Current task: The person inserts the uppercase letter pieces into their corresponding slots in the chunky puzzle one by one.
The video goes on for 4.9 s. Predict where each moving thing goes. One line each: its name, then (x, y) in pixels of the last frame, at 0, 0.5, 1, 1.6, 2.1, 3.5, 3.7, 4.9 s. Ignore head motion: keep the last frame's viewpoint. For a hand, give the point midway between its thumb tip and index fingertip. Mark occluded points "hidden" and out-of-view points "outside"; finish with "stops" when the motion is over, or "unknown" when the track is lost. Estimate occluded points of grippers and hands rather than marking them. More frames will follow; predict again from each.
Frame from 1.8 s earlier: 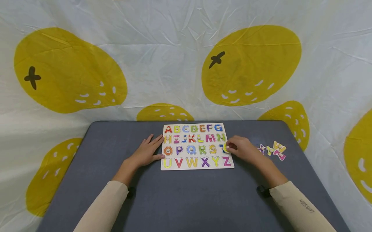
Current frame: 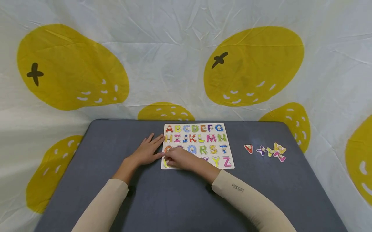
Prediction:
red letter V piece: (249, 149) (249, 149) (249, 149) (249, 149) (249, 149) (208, 152) (196, 156) (179, 161)
right hand: (170, 163) (173, 163) (197, 156) (239, 148) (254, 149) (212, 153) (199, 157) (182, 161)

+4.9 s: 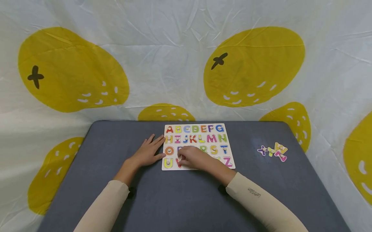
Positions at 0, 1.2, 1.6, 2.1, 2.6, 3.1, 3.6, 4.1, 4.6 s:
yellow-orange letter W piece: (281, 148) (281, 148) (280, 147) (280, 147) (280, 145) (265, 144) (237, 145) (212, 152) (193, 161)
right hand: (183, 161) (256, 142) (277, 144) (285, 149) (286, 147) (270, 146) (243, 147) (218, 154) (198, 162)

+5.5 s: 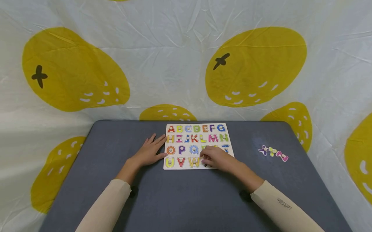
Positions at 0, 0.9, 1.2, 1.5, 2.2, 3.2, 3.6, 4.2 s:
purple letter X piece: (264, 150) (264, 150) (264, 150) (264, 150) (251, 150) (209, 160) stops
right hand: (205, 160) (261, 148) (269, 149) (268, 152) (256, 151) (215, 160) (210, 162) (213, 161)

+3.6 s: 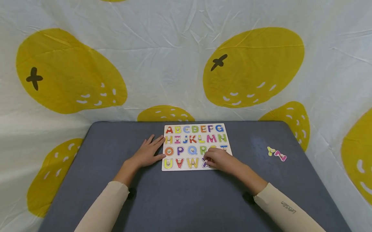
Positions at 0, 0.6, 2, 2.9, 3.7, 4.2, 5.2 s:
yellow-green letter Y piece: (271, 151) (271, 151) (271, 151) (255, 150) (224, 157) (217, 161) (217, 162)
right hand: (208, 162) (212, 161) (273, 152) (260, 152) (228, 159) (220, 163) (252, 155)

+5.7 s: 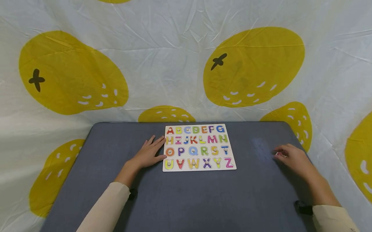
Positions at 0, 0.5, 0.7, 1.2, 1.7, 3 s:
pink letter Z piece: (280, 155) (281, 156) (280, 156) (264, 153) (241, 156) (229, 162)
right hand: (278, 155) (285, 158) (284, 157) (268, 155) (245, 158) (231, 164)

